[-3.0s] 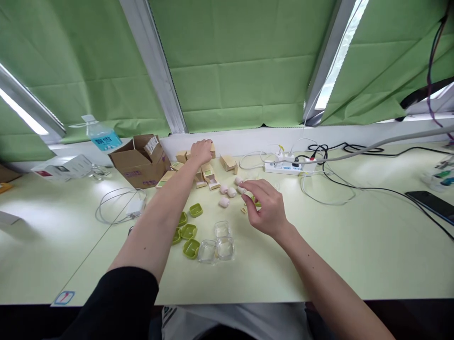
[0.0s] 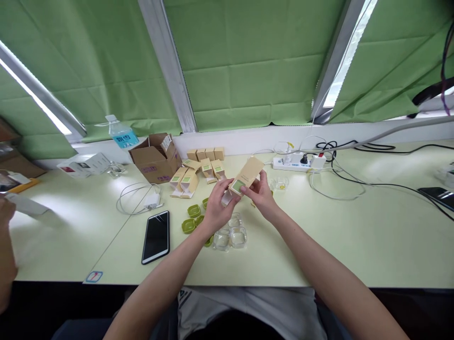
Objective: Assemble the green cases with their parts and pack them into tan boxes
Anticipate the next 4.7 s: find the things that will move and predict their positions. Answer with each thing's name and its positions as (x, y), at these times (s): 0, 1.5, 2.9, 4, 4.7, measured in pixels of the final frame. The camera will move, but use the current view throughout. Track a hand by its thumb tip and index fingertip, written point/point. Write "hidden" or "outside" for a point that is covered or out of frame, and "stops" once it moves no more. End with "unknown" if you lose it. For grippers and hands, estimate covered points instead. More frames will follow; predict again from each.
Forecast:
small tan box: (246, 176) (246, 181) (249, 183) (245, 184) (212, 183)
left hand: (239, 196)/(235, 180) (233, 204)/(242, 201) (235, 196)/(238, 185) (239, 199)/(234, 184) (218, 190)/(213, 179)
right hand: (240, 187)/(250, 170) (251, 179)/(254, 174) (240, 192)/(251, 180) (240, 197)/(253, 181) (252, 191)/(252, 179)

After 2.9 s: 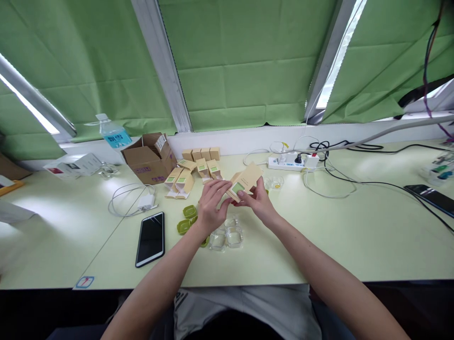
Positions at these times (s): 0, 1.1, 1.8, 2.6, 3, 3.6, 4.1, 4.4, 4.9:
small tan box: (244, 182) (240, 184) (208, 183) (213, 183) stops
green case lid: (198, 223) (198, 223) (198, 223) (198, 223) (197, 223) (210, 195) (235, 195) stops
small gold metal clip: hidden hidden hidden (250, 202) (249, 203) (247, 192) (240, 191) (237, 194) (242, 194)
left hand: (231, 196)/(233, 185) (235, 199)/(230, 185) (214, 191)/(209, 179) (206, 196)/(203, 192) (192, 226)/(200, 218) (214, 201)/(216, 189) (237, 203)/(240, 190) (239, 203)/(237, 183) (234, 195)/(243, 183)
right hand: (236, 192)/(246, 180) (236, 197)/(249, 181) (248, 191)/(248, 179) (258, 201)/(255, 201) (253, 203)/(254, 204) (252, 192)/(248, 194) (245, 193)/(239, 193) (240, 197)/(238, 197) (245, 195)/(240, 195)

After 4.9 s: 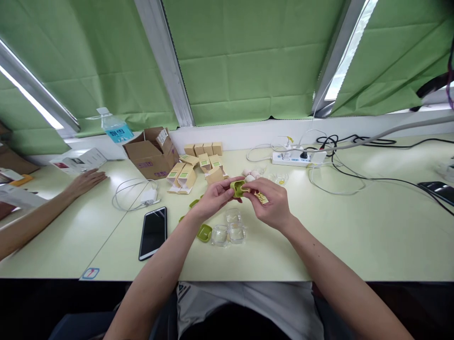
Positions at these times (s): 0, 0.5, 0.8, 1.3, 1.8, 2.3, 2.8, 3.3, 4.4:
green case lid: (238, 188) (240, 193) (240, 193) (241, 195) (240, 194) (243, 197) (244, 195) (217, 174) (232, 180)
pale pink rounded insert: (233, 192) (233, 192) (233, 192) (233, 192) (233, 192) (233, 192) (233, 192) (233, 192) (244, 180)
small gold metal clip: (245, 190) hidden hidden hidden hidden hidden hidden (217, 174) hidden
left hand: (237, 191)/(246, 179) (237, 194)/(248, 182) (239, 195)/(247, 183) (241, 197)/(248, 187) (238, 193)/(248, 186) (239, 196)/(246, 187) (242, 197)/(247, 186) (213, 171)/(218, 169) (231, 180)/(231, 171)
right hand: (248, 190)/(242, 190) (247, 189)/(241, 192) (246, 190)/(243, 195) (248, 190)/(243, 198) (246, 194)/(239, 191) (245, 194)/(238, 186) (246, 192)/(239, 187) (249, 195)/(240, 189) (242, 185)/(243, 174)

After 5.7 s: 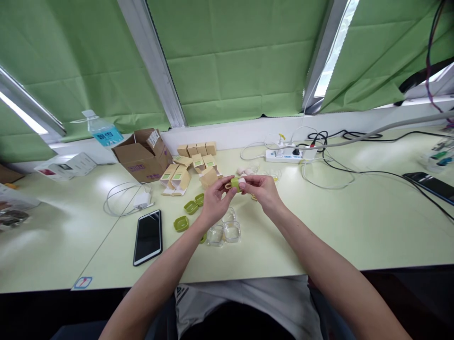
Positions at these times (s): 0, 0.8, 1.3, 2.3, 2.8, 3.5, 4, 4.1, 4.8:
green case lid: (235, 183) (232, 182) (232, 181) (231, 181) (232, 182) (220, 179) (225, 190) stops
pale pink rounded insert: (242, 183) (238, 184) (238, 183) (238, 182) (238, 183) (227, 183) (229, 191) stops
left hand: (237, 188)/(235, 177) (233, 189)/(231, 170) (235, 189)/(232, 168) (234, 189)/(230, 170) (234, 189)/(230, 170) (230, 192)/(230, 173) (229, 203)/(233, 190) (228, 201)/(232, 191) (222, 192)/(230, 191)
right hand: (236, 184)/(238, 181) (235, 182)/(233, 181) (235, 182)/(233, 180) (235, 180)/(234, 180) (235, 181)/(233, 181) (239, 188)/(239, 170) (233, 197)/(224, 190) (233, 197)/(223, 189) (235, 192)/(225, 189)

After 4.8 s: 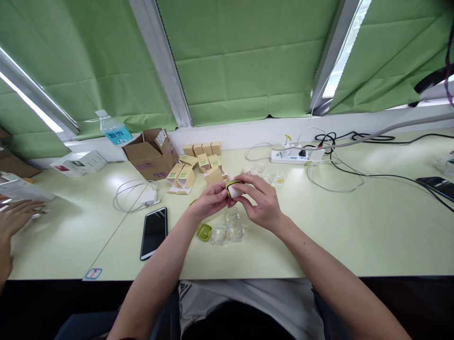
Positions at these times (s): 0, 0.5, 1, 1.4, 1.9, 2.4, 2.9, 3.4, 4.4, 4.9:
green case lid: (231, 189) (232, 187) (234, 186) (233, 188) (230, 192) (220, 174) (210, 170) (228, 184) (236, 189) (236, 188)
pale pink rounded insert: (235, 191) (238, 188) (240, 187) (240, 189) (233, 196) (224, 178) (216, 173) (235, 186) (242, 190) (239, 195)
clear plastic case: (233, 217) (233, 217) (233, 217) (233, 217) (233, 217) (233, 217) (232, 215) (243, 192) (241, 193) (238, 196)
left hand: (227, 191)/(235, 191) (231, 186)/(233, 196) (230, 183)/(235, 193) (230, 187)/(236, 193) (227, 196)/(239, 189) (220, 184)/(225, 171) (217, 179)/(216, 164) (236, 194)/(232, 177) (242, 203)/(241, 180) (236, 191)/(237, 175)
right hand: (239, 192)/(230, 188) (239, 193)/(231, 184) (239, 191)/(234, 181) (237, 192)/(238, 186) (235, 202)/(229, 193) (236, 196)/(236, 180) (240, 222)/(227, 209) (243, 200)/(235, 182) (244, 188)/(234, 185) (244, 189)/(235, 183)

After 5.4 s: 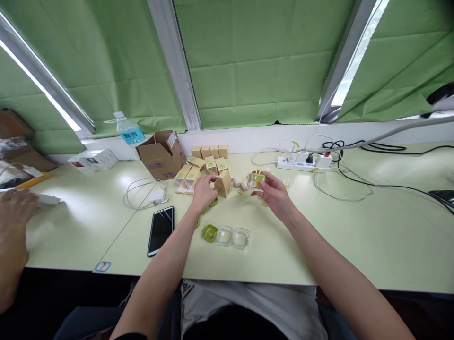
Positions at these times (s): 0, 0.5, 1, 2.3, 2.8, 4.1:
small tan box: (223, 183) (245, 198) stops
green case lid: (259, 179) (262, 176) (245, 186) (247, 190) (244, 193) hidden
clear plastic case: (253, 183) (254, 178) (239, 190) (244, 195) hidden hidden
left hand: (218, 187)/(217, 181) (246, 199)/(245, 198) (238, 199)/(240, 203) (237, 197)/(243, 186) (236, 198)/(243, 187) (240, 196)/(239, 182)
right hand: (258, 183)/(256, 174) (258, 182)/(260, 171) (242, 195)/(245, 181) (250, 197)/(245, 183) (248, 198)/(242, 186) (249, 196)/(248, 182)

